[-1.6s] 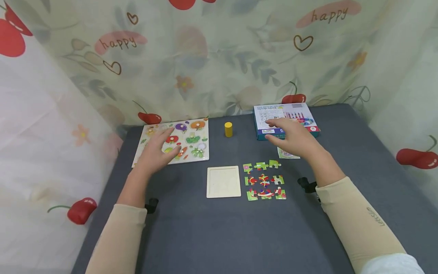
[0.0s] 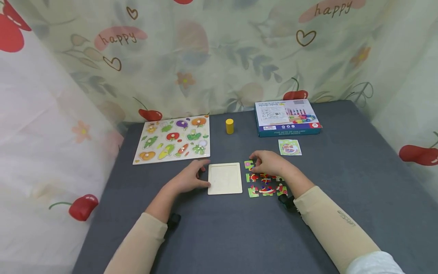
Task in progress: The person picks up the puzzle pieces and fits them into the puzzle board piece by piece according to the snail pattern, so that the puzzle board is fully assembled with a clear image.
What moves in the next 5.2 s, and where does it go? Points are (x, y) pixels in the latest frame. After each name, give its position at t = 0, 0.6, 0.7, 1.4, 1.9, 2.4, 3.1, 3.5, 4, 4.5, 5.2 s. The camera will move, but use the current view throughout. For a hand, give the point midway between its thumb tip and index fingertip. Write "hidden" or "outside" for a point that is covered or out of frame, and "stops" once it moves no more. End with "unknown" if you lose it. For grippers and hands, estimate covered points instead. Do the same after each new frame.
green corner puzzle piece with pink flower: (249, 164) (249, 164) (249, 164) (247, 162) (237, 161) (225, 164) (216, 172) stops
right hand: (249, 164) (251, 164) (250, 164) (249, 162) (240, 161) (228, 164) (219, 170) (219, 170) (217, 170) (218, 167) (222, 154)

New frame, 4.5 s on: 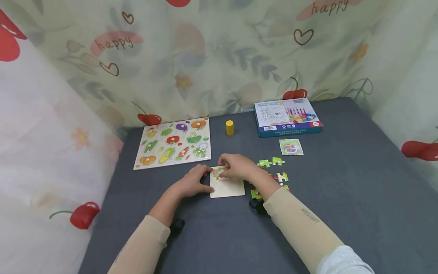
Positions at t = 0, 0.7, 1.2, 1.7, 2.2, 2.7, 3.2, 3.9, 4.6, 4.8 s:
green edge puzzle piece with red marks: (264, 163) (264, 163) (264, 163) (264, 163) (264, 163) (266, 165) (265, 164) (258, 152) (247, 150) (239, 150)
right hand: (220, 169) (223, 156) (235, 152) (249, 154) (262, 159) (266, 162) (265, 164) (260, 153) (249, 151) (243, 152)

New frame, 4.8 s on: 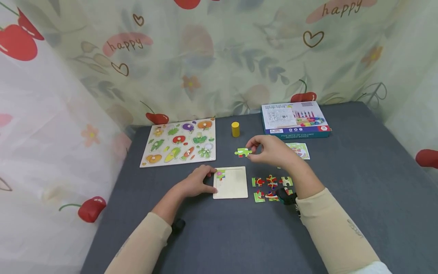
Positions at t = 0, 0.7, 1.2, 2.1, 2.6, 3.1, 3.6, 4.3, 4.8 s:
green edge puzzle piece with red marks: (243, 152) (228, 165) (228, 174) stops
left hand: (217, 179) (218, 179) (218, 179) (217, 179) (217, 179) (218, 179) (208, 171) stops
right hand: (247, 154) (231, 165) (233, 172) (230, 172) (230, 172) (232, 166) (236, 161) (253, 159) (271, 159)

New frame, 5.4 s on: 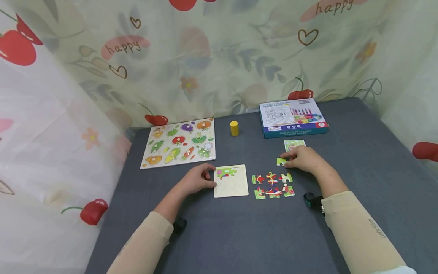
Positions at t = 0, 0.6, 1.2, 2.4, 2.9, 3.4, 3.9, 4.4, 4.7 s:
plain green corner puzzle piece: (281, 161) (281, 162) (281, 161) (282, 163) (279, 158) (264, 154) (249, 157) (242, 167) (240, 170)
right hand: (279, 160) (279, 162) (280, 162) (281, 161) (278, 157) (265, 154) (250, 157) (242, 167) (240, 169)

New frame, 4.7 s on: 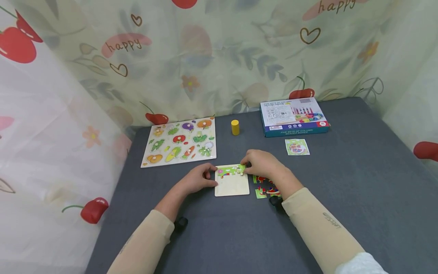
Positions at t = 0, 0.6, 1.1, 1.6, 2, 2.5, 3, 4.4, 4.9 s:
right hand: (241, 168) (239, 170) (238, 170) (238, 171) (239, 171) (237, 169) (240, 164) (258, 177) (258, 178)

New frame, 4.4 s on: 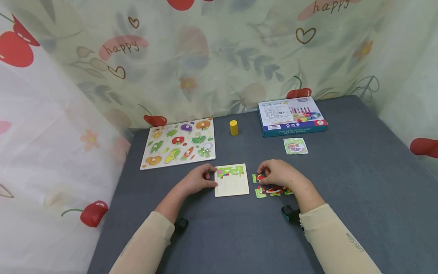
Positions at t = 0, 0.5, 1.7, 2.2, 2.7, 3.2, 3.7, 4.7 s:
green and red snail puzzle piece: (259, 178) (259, 177) (241, 164) (229, 167) (223, 174) (224, 179) stops
right hand: (257, 177) (258, 177) (242, 166) (231, 168) (224, 174) (224, 179) stops

